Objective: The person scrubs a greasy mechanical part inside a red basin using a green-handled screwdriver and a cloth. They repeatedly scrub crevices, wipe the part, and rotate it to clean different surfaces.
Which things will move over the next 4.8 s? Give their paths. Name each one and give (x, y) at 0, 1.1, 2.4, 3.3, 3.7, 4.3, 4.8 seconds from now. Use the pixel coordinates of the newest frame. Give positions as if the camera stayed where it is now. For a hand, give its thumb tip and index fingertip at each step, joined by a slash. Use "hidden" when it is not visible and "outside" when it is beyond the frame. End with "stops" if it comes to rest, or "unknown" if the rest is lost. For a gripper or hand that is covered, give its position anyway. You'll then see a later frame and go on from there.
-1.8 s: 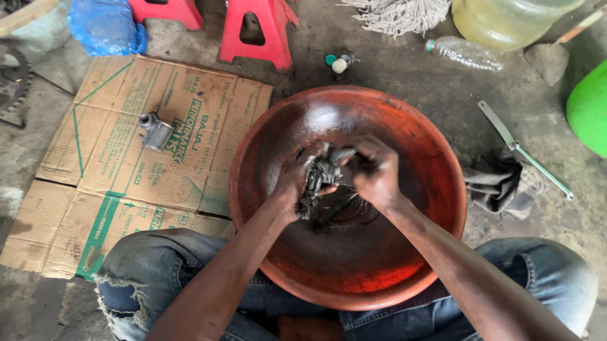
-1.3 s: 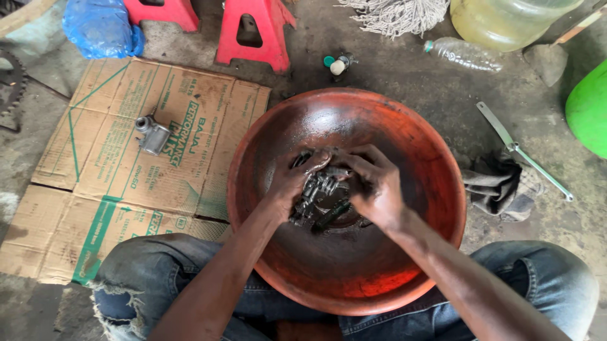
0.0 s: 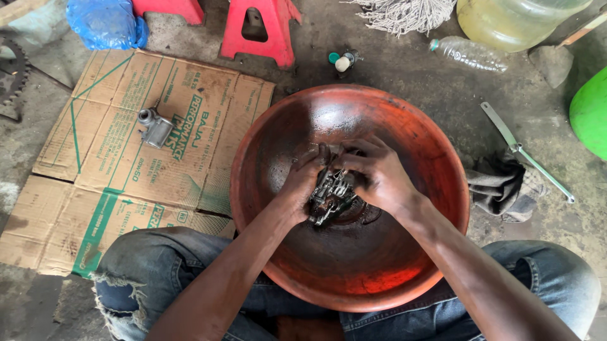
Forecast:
greasy metal carburetor body: (331, 187) (325, 187) (304, 172) (302, 166) stops
small silver metal cup: (351, 156) (343, 177) (360, 147) (325, 164) (332, 164) (330, 158) (359, 140)
left hand: (331, 153)/(337, 153) (325, 150)/(325, 145) (295, 132)/(310, 149) (292, 142)/(306, 145) (289, 143)/(308, 142) (290, 140)/(306, 141) (289, 134)/(323, 148)
right hand: (352, 176)/(337, 166) (341, 179)/(328, 180) (378, 151)/(364, 138) (319, 166)/(319, 162) (327, 164)/(327, 154) (328, 176)/(327, 154) (355, 146)/(357, 138)

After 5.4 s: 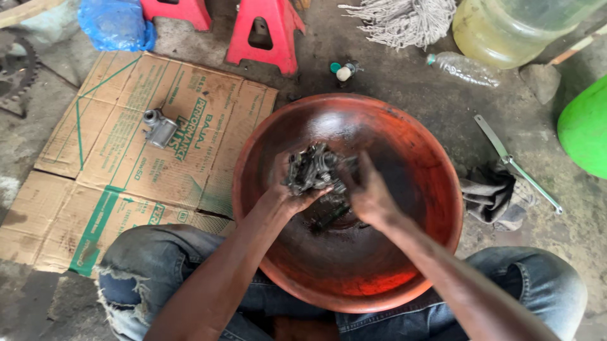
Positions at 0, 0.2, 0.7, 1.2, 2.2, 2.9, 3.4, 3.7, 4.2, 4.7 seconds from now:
greasy metal carburetor body: (311, 169) (319, 177) (316, 179) (309, 177) (324, 173) (314, 174) (322, 180) (321, 183) (321, 185) (324, 190)
small silver metal cup: (349, 166) (353, 154) (349, 163) (353, 168) (363, 158) (345, 169) (343, 165) (346, 165) (342, 166) (341, 167)
left hand: (301, 146)/(321, 146) (317, 153)/(329, 156) (320, 148)/(336, 158) (303, 142)/(334, 156) (312, 147)/(335, 162) (306, 150)/(321, 159) (319, 160)/(332, 168) (315, 156)/(337, 177) (321, 165)/(332, 164) (327, 166)/(334, 173)
right hand: (349, 170)/(346, 150) (342, 156)/(340, 141) (349, 170)/(339, 161) (352, 171)/(350, 156) (356, 157)/(352, 157) (339, 172)/(340, 163) (353, 180)/(340, 156) (348, 185)/(332, 163) (335, 167)/(340, 167) (337, 169)/(340, 168)

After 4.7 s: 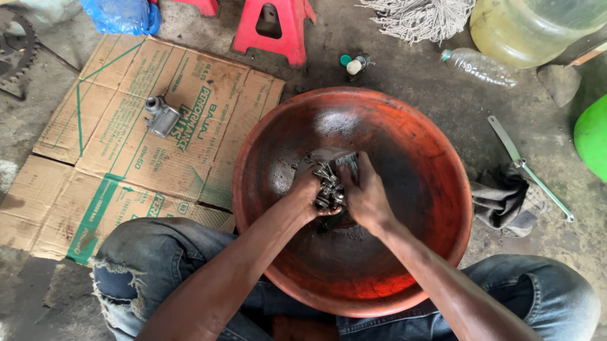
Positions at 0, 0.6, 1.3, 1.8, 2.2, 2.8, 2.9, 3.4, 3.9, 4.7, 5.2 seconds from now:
greasy metal carburetor body: (328, 188) (338, 188) (316, 171) (331, 185) (308, 169) (327, 188) (328, 188) (328, 192) (323, 198) (328, 191) (335, 195)
small silver metal cup: (347, 165) (351, 159) (364, 164) (357, 170) (369, 159) (357, 175) (357, 161) (356, 173) (347, 179) (345, 174) (365, 161)
left hand: (332, 163)/(339, 170) (338, 170)/(343, 177) (308, 149)/(317, 155) (329, 161)/(337, 170) (314, 146)/(309, 165) (335, 172)/(323, 162) (330, 175)/(322, 168) (323, 178)/(310, 183) (321, 184)/(315, 177) (321, 180)/(306, 171) (333, 183)/(308, 172)
right hand: (343, 166)/(346, 166) (354, 166)/(356, 144) (358, 172)/(358, 165) (363, 188)/(346, 162) (367, 171)/(367, 165) (354, 176)/(346, 165) (351, 171)/(352, 163) (363, 187)/(343, 173) (359, 191)/(339, 175) (347, 177)/(341, 172) (363, 164)/(357, 163)

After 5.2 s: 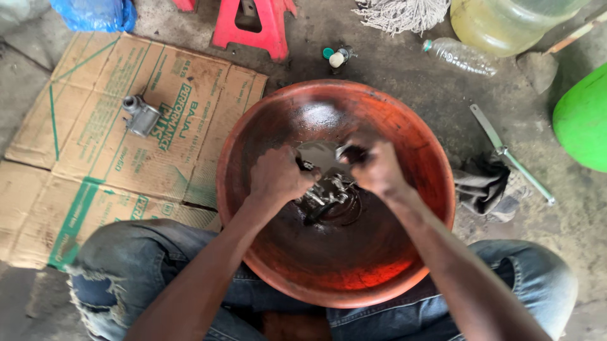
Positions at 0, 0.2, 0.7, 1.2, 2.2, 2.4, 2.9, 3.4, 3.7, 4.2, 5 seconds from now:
greasy metal carburetor body: (321, 189) (319, 188) (313, 173) (306, 172) (307, 170) (312, 175) (307, 172) (306, 169) (305, 170) (308, 178) (302, 181)
small silver metal cup: (350, 153) (345, 165) (342, 178) (340, 161) (339, 163) (336, 162) (327, 164) (326, 163) (330, 162) (342, 164) (318, 163)
left hand: (318, 177)/(293, 166) (318, 173)/(291, 171) (314, 145)/(322, 164) (300, 146)/(312, 163) (304, 147)/(317, 165) (309, 153)/(323, 165) (303, 147)/(315, 165) (300, 141)/(315, 160) (302, 141)/(319, 157) (304, 150)/(314, 161) (302, 152)/(315, 166)
right hand: (348, 157)/(342, 155) (347, 165)/(342, 162) (342, 175)/(331, 160) (329, 151)/(324, 141) (333, 156)/(327, 143) (331, 169)/(322, 148) (323, 167)/(318, 149) (328, 179)/(316, 157) (325, 177)/(318, 157) (345, 174)/(339, 168) (315, 166)/(320, 161)

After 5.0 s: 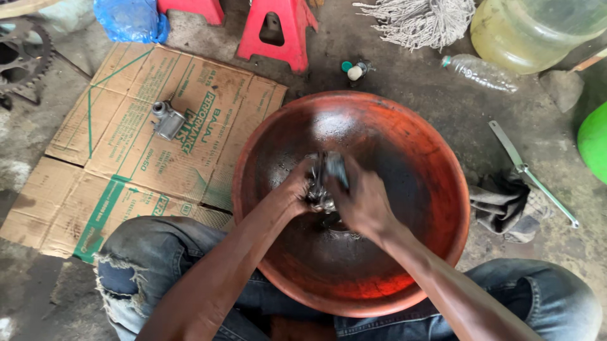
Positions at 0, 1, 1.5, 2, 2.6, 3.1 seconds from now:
greasy metal carburetor body: (319, 186) (325, 190) (316, 184) (309, 167) (311, 167) (322, 176)
small silver metal cup: (335, 169) (335, 161) (353, 157) (361, 163) (371, 170) (350, 163)
left hand: (320, 158)/(332, 171) (323, 156)/(342, 173) (321, 145)/(342, 164) (288, 130)/(322, 136) (301, 139)/(320, 156) (313, 150)/(335, 159)
right hand: (332, 171)/(337, 167) (348, 184)/(340, 184) (357, 171)/(354, 142) (312, 182)/(307, 175) (365, 184)/(365, 161) (336, 179)/(336, 152)

